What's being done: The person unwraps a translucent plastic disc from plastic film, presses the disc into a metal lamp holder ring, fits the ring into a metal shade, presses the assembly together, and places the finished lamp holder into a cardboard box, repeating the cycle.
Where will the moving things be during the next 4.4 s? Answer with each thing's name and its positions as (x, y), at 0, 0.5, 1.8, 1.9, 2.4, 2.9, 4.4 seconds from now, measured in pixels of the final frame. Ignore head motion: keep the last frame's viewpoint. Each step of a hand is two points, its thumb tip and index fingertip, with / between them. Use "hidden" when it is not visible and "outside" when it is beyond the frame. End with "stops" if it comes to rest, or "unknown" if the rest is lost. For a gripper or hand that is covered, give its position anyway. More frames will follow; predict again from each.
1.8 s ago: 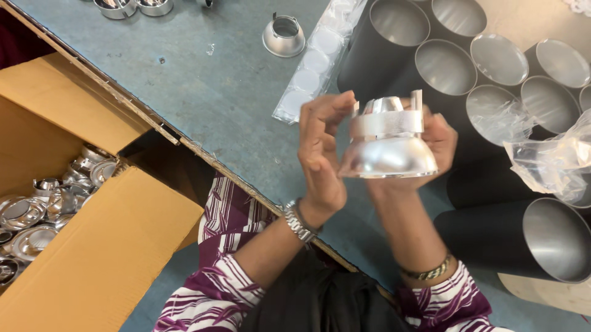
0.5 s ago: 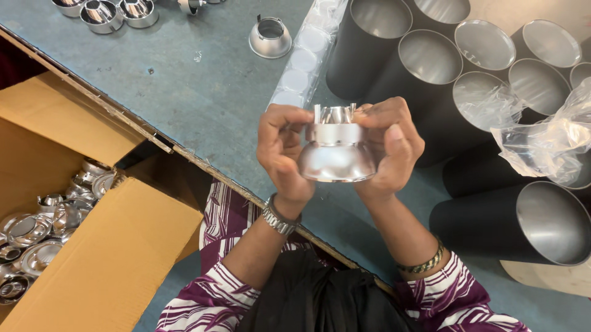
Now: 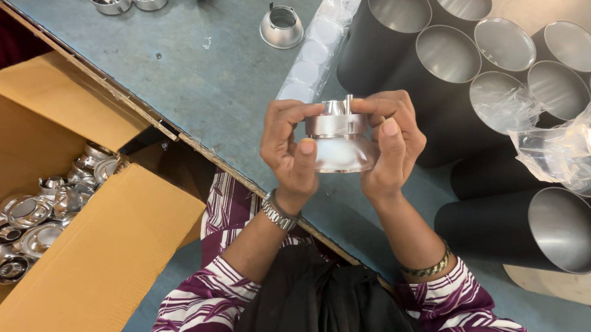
assembled silver lamp holder: (339, 140) (356, 143) (452, 152) (454, 158) (459, 151) (442, 153) (368, 152)
left hand: (308, 143)/(317, 112) (325, 136)/(337, 117) (479, 213)/(449, 101) (487, 218)/(451, 110) (472, 201)/(448, 93) (438, 189)/(414, 105) (336, 188)/(351, 113)
right hand: (395, 122)/(361, 109) (416, 128)/(380, 118) (523, 153)/(492, 127) (526, 159)/(496, 132) (529, 157)/(496, 125) (517, 174)/(475, 114) (422, 150)/(391, 120)

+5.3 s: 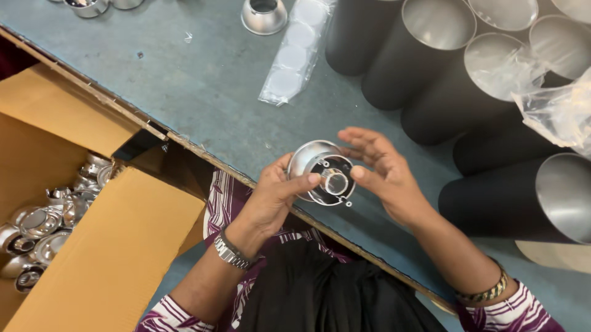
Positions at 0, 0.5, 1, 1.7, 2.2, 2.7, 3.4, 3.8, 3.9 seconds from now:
assembled silver lamp holder: (320, 173) (323, 175) (355, 193) (382, 197) (387, 196) (389, 190) (239, 132) (34, 217) hidden
left hand: (316, 177)/(317, 154) (321, 179)/(318, 151) (364, 244)/(341, 166) (391, 236)/(378, 179) (393, 230)/(388, 177) (395, 225)/(389, 167) (262, 165)/(231, 126) (67, 213)/(44, 212) (77, 197)/(56, 198)
right hand: (355, 171)/(347, 134) (344, 182)/(333, 149) (402, 190)/(359, 156) (426, 165)/(384, 169) (429, 156)/(387, 168) (422, 141)/(386, 162) (424, 139)/(378, 136) (391, 138)/(359, 144) (387, 139)/(359, 146)

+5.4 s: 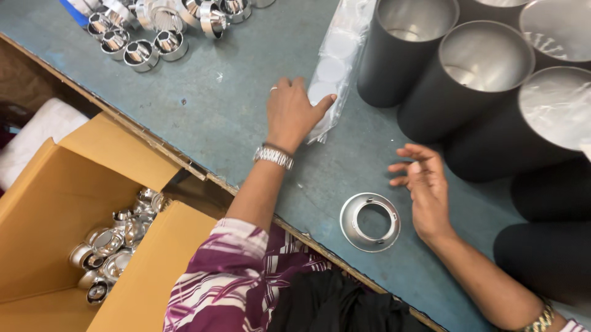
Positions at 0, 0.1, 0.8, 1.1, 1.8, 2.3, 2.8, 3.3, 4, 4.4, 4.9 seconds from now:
plastic film strip of translucent discs: (336, 66) (336, 66) (334, 90) (349, 169) (361, 187) (363, 195) (369, 191) (387, 191) (385, 184) (386, 185) (372, 176)
left hand: (334, 100)/(305, 87) (333, 103)/(303, 94) (326, 113)/(330, 104) (338, 163)/(348, 159) (348, 183)/(356, 172) (358, 191)/(357, 172) (373, 202)/(370, 191) (363, 201)/(364, 187) (379, 177)/(376, 176) (375, 178)/(371, 181) (353, 174)/(352, 177)
right hand: (415, 164)/(408, 148) (408, 166)/(403, 150) (387, 174)/(382, 160) (383, 181)/(374, 169) (388, 189)/(385, 160) (387, 192)/(388, 161) (388, 189)/(388, 171) (393, 186)/(390, 173) (393, 180)/(392, 169) (392, 180)/(391, 169) (386, 192)/(389, 187)

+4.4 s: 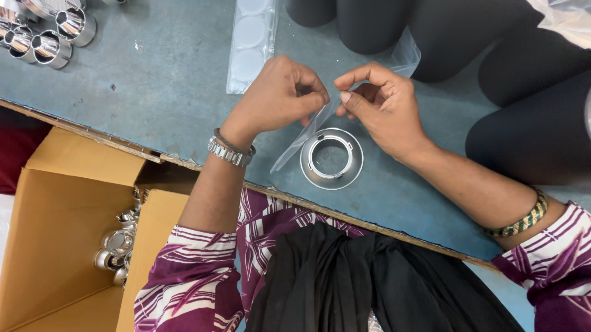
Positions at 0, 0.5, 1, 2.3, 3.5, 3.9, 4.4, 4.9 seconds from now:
plastic film strip of translucent discs: (336, 103) (316, 98) (306, 171) (316, 166) (317, 163) (312, 163) (314, 162) (318, 163)
left hand: (322, 99)/(322, 104) (298, 101)/(299, 105) (301, 172)/(305, 175) (333, 179)/(334, 180) (318, 197)/(322, 173) (317, 186)/(314, 181) (325, 187)/(320, 183) (334, 183)/(326, 180)
right hand: (343, 96)/(339, 85) (337, 110)/(338, 104) (317, 166)/(311, 143) (338, 173)/(324, 132) (331, 164)/(320, 150) (329, 169)/(326, 146) (337, 167)/(328, 148) (341, 175)/(323, 149)

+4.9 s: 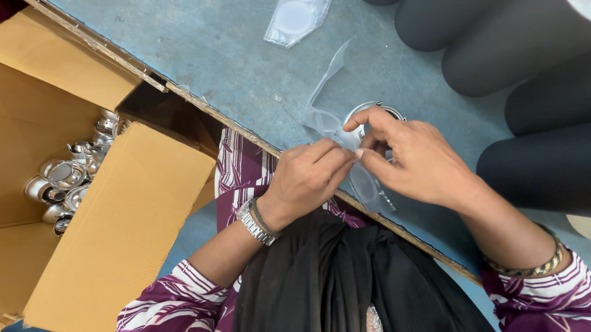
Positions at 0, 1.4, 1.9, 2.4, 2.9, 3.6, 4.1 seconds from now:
plastic film strip of translucent discs: (344, 138) (347, 122) (342, 122) (362, 150) (356, 155) (356, 158) (358, 153)
left hand: (353, 162)/(347, 157) (330, 190)/(330, 182) (331, 127)/(308, 92) (332, 108)/(338, 93) (302, 120)/(301, 105) (342, 94)/(335, 99) (316, 90)/(313, 101)
right hand: (364, 155)/(352, 126) (388, 123)/(367, 109) (376, 134)/(354, 120) (364, 122)/(370, 107) (381, 106)/(393, 98) (360, 98)/(374, 85) (380, 85)/(402, 79)

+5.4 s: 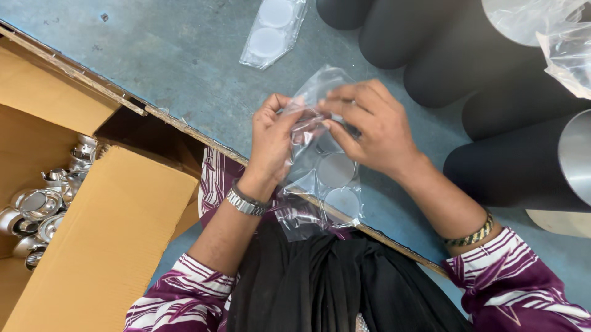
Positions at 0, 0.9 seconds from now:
plastic film strip of translucent discs: (323, 157) (339, 158)
right hand: (333, 124)/(330, 105) (345, 129)/(342, 92)

